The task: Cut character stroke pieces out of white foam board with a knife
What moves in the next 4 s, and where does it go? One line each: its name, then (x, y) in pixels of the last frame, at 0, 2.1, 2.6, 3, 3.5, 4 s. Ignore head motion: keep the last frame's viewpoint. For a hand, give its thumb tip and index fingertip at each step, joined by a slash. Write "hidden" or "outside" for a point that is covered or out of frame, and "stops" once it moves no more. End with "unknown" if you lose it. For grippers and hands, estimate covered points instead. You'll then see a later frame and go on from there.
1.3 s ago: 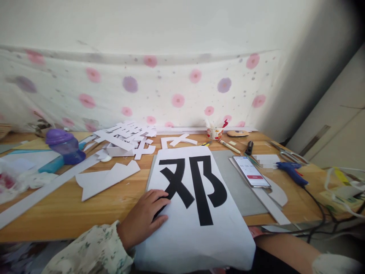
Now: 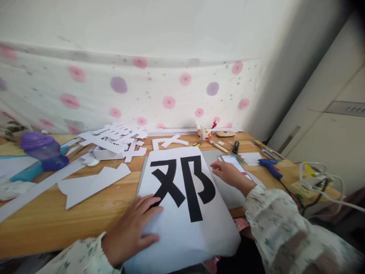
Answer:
white paper sheet printed with a black Chinese character: (180, 196) (166, 195) (178, 199) stops
right hand: (211, 170)/(209, 168) (197, 189)/(183, 176) (206, 180)/(201, 173) (205, 176)/(204, 171) (183, 154)/(184, 149) (190, 166)/(189, 160)

